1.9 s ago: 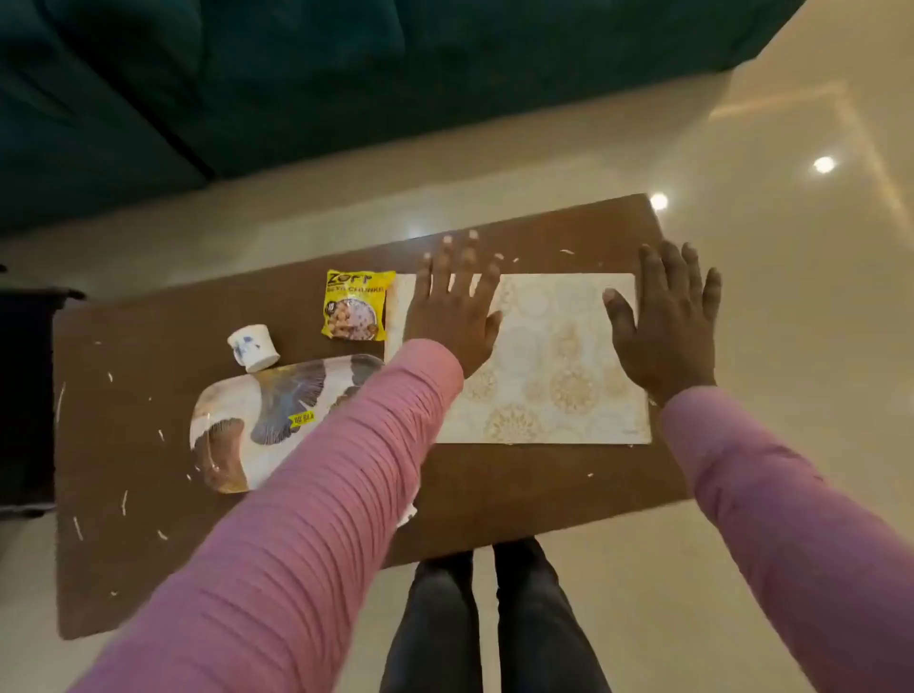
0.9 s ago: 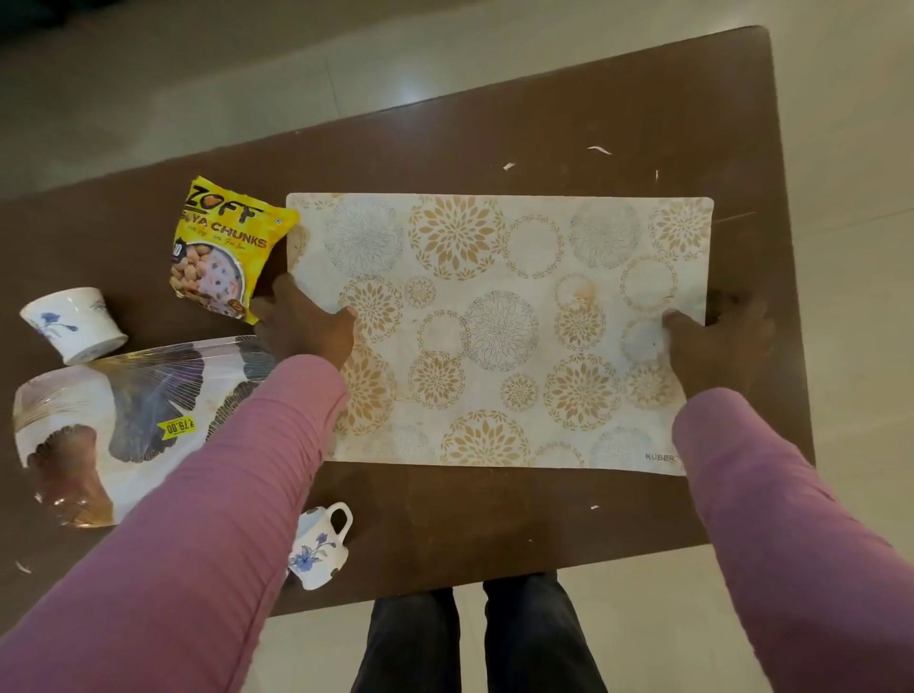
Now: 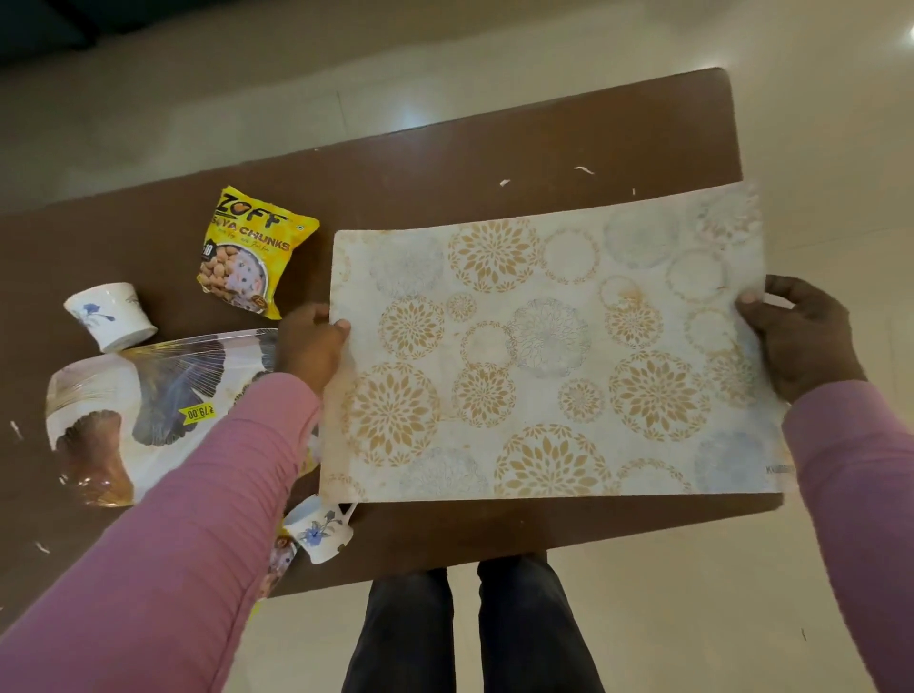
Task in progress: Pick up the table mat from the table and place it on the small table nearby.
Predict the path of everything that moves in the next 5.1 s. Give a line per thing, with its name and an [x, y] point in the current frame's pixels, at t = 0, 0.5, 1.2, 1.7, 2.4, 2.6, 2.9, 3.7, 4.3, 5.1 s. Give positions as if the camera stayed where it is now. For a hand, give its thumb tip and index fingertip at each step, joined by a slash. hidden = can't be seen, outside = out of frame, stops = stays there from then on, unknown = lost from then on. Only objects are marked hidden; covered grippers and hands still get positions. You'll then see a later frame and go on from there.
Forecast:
cream floral table mat: [548, 350] [460, 396] [279, 679] outside outside outside outside outside outside outside
left hand: [341, 318]/[344, 312] [186, 367]/[184, 348] outside outside outside outside outside outside outside outside
right hand: [745, 293]/[747, 278] [725, 353]/[750, 335] outside outside outside outside outside outside outside outside

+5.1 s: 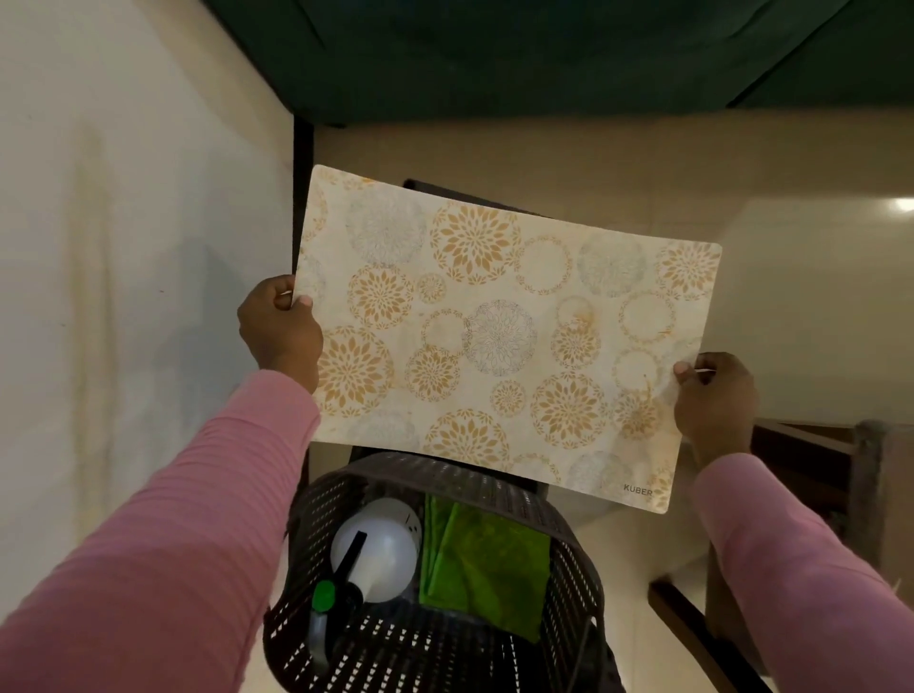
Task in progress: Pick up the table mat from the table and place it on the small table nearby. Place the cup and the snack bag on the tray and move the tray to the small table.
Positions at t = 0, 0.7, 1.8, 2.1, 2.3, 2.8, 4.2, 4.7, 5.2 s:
cream floral table mat: [498, 340] [499, 338] [480, 302] stops
left hand: [302, 302]/[301, 282] [322, 315]/[288, 283] unknown
right hand: [687, 362]/[694, 364] [661, 375]/[699, 355] outside unknown

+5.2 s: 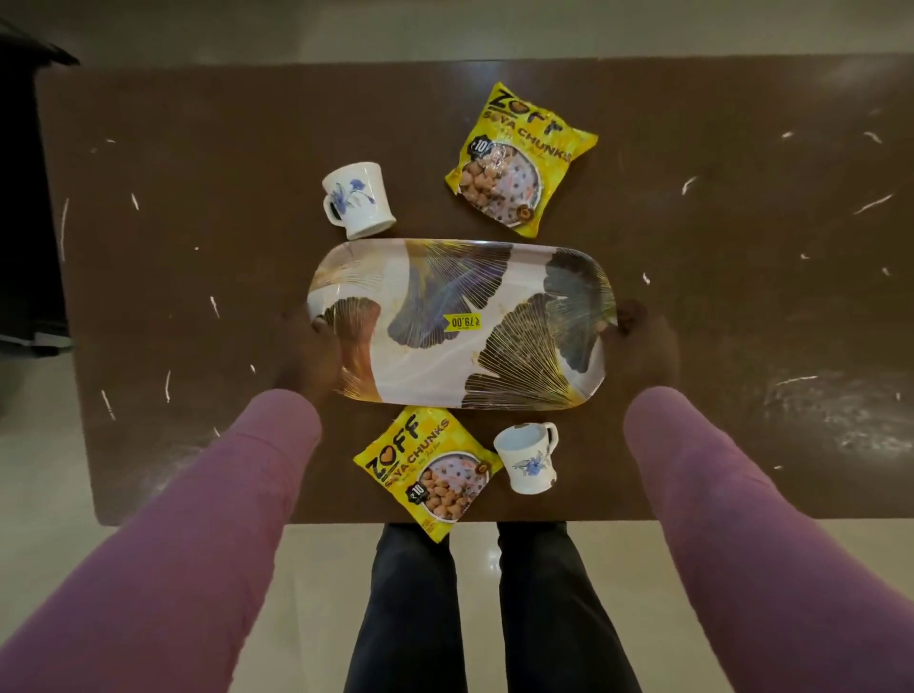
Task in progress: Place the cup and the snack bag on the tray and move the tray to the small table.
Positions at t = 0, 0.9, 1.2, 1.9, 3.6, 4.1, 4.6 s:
white cup with blue flowers: [358, 199] [355, 202] [356, 203] [472, 267] [467, 283] stops
white cup with blue flowers: [527, 457] [528, 453] [532, 461] [483, 373] [471, 382] stops
yellow Zoff snack bag: [516, 160] [516, 160] [516, 160] [516, 160] [577, 176] [568, 324] [550, 326]
yellow Zoff snack bag: [430, 470] [430, 470] [430, 470] [430, 470] [370, 474] [374, 335] [383, 335]
left hand: [317, 319]/[309, 318] [549, 460]/[505, 441] [545, 475]/[515, 452] [493, 398]/[474, 343] [358, 477]/[354, 456] [351, 334]/[345, 307] [330, 322]/[325, 303]
right hand: [612, 324]/[604, 311] [347, 210]/[370, 196] [344, 222]/[361, 195] [467, 296]/[475, 243] [613, 191]/[614, 192] [596, 330]/[590, 312] [573, 335]/[580, 315]

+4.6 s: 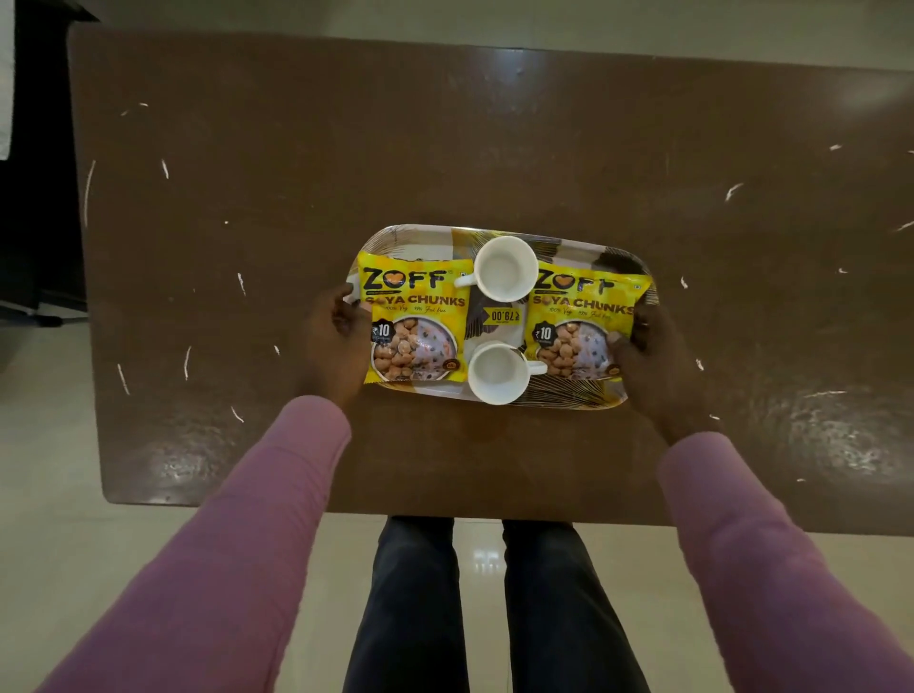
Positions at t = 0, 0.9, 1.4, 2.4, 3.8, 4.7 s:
leaf-patterned serving tray: [501, 316] [493, 330] [467, 419] outside outside outside
white cup with blue flowers: [504, 270] [494, 286] [455, 401] outside outside outside
white cup with blue flowers: [498, 373] [485, 394] [436, 559] outside outside outside
yellow Zoff snack bag: [583, 321] [579, 344] [601, 475] outside outside outside
yellow Zoff snack bag: [414, 320] [402, 330] [324, 400] outside outside outside
left hand: [362, 303]/[356, 284] [330, 325]/[342, 312] [203, 413]/[217, 372] outside outside outside
right hand: [609, 332]/[615, 312] [652, 353]/[641, 359] [696, 523]/[698, 490] outside outside outside

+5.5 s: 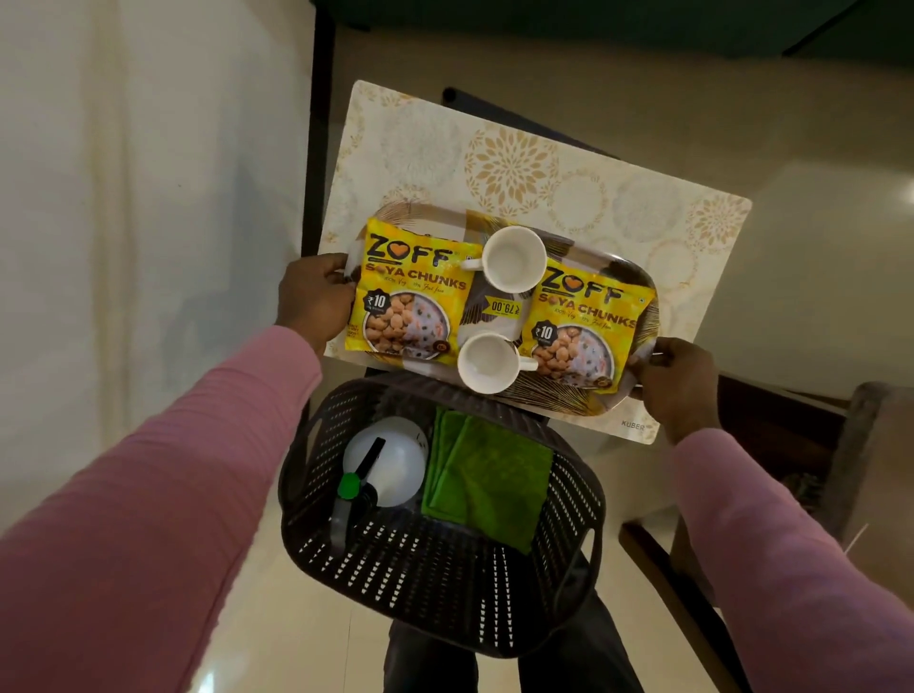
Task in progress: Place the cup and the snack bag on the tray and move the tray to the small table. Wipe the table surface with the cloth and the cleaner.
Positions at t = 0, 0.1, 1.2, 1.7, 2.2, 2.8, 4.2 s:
white spray bottle with black and green nozzle: [378, 467] [378, 467] [390, 473] [400, 470] [397, 490] outside outside
green cleaning cloth: [488, 479] [488, 479] [490, 469] [495, 484] [522, 507] outside outside
left hand: [354, 285]/[352, 260] [354, 286]/[354, 264] [368, 535]/[366, 433] [395, 519]/[375, 433] [408, 550]/[390, 466] outside outside
right hand: [639, 365]/[629, 350] [639, 363]/[633, 348] [439, 495]/[423, 443] [463, 470]/[436, 434] [487, 557]/[508, 501] outside outside

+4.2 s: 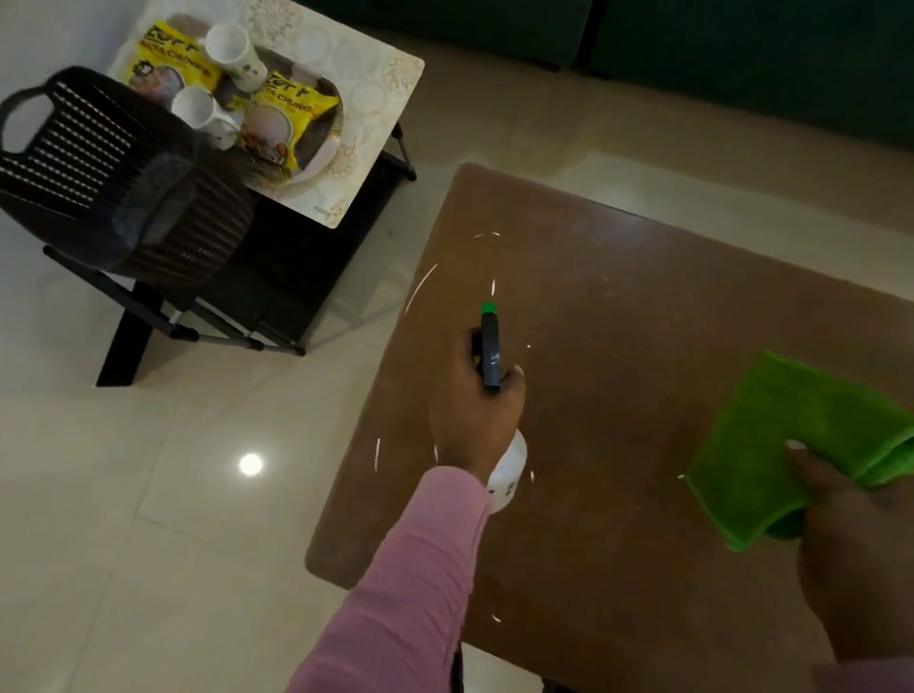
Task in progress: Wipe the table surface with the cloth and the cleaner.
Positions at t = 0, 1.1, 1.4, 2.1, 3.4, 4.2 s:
white spray bottle with black and green nozzle: [496, 421] [492, 412] [476, 450] [461, 461] [454, 484] [418, 620]
green cleaning cloth: [793, 443] [669, 206] [508, 275] [486, 255] [442, 325] [448, 324]
left hand: [520, 366]/[504, 340] [512, 355]/[489, 341] [489, 397]/[477, 379] [480, 411]/[456, 381] [481, 437]/[456, 406] [412, 533]/[411, 561]
right hand: [804, 441]/[797, 422] [642, 215]/[658, 201] [504, 323]/[473, 274] [505, 284]/[460, 250] [442, 370]/[412, 333] [444, 361]/[424, 320]

